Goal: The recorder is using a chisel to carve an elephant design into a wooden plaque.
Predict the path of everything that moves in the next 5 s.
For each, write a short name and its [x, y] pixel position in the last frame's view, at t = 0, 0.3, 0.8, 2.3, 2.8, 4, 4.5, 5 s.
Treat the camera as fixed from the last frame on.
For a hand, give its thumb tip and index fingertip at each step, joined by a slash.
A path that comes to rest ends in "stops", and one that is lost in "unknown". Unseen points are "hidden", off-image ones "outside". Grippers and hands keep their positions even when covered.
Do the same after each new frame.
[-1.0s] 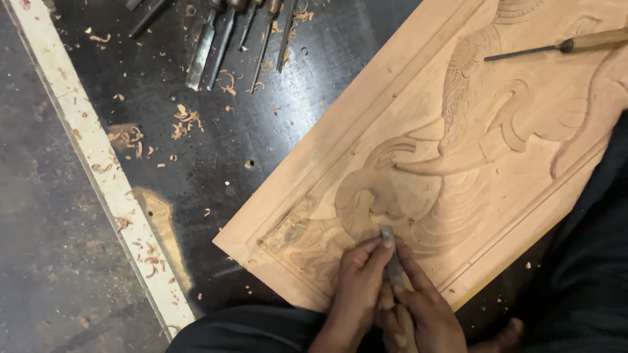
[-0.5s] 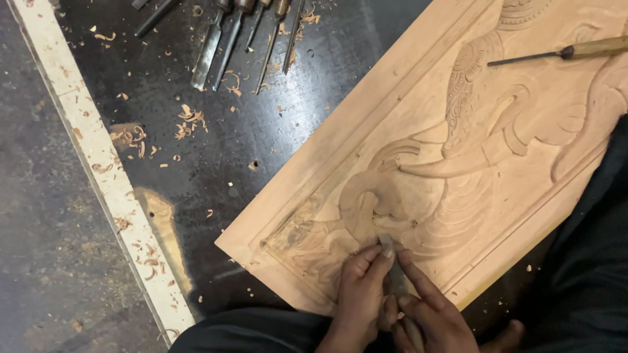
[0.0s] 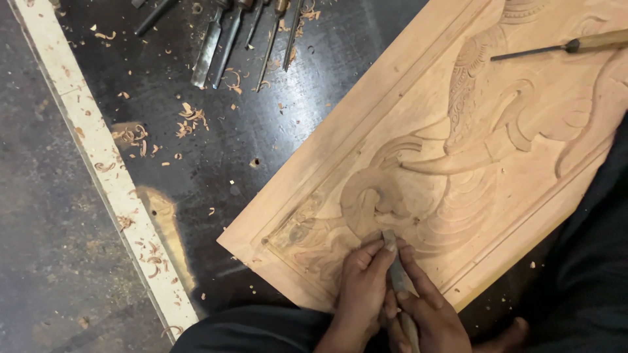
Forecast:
wide flat chisel with wooden handle: [401, 290] [403, 292] [403, 291] [414, 288] [412, 285] [430, 279] [481, 282] outside
carved wooden elephant plaque: [467, 142] [467, 142] [467, 142] [467, 142] [467, 142] [467, 142] [467, 142] [490, 140]
left hand: [389, 245]/[405, 248] [391, 244]/[406, 250] [391, 245]/[407, 250] [397, 245]/[410, 255] [395, 239]/[409, 251] [386, 251]/[388, 241] [416, 274]/[422, 247] [381, 325]/[359, 269]
right hand: [403, 303]/[399, 251] [405, 298]/[399, 249] [406, 297]/[400, 248] [434, 296]/[415, 263] [420, 297]/[406, 256] [429, 288]/[429, 258] [480, 285]/[466, 263] outside/[541, 340]

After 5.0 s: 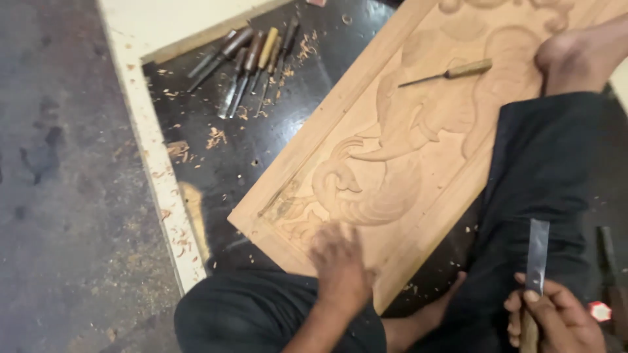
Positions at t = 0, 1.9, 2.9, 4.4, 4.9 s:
wide flat chisel with wooden handle: [533, 292] hidden [423, 210] [528, 191] outside
carved wooden elephant plaque: [417, 123] [444, 124] [417, 123] stops
left hand: [380, 274]/[356, 229] [414, 221]/[389, 184] [388, 192]/[402, 194] [401, 190]/[397, 165] [405, 209]/[392, 179]

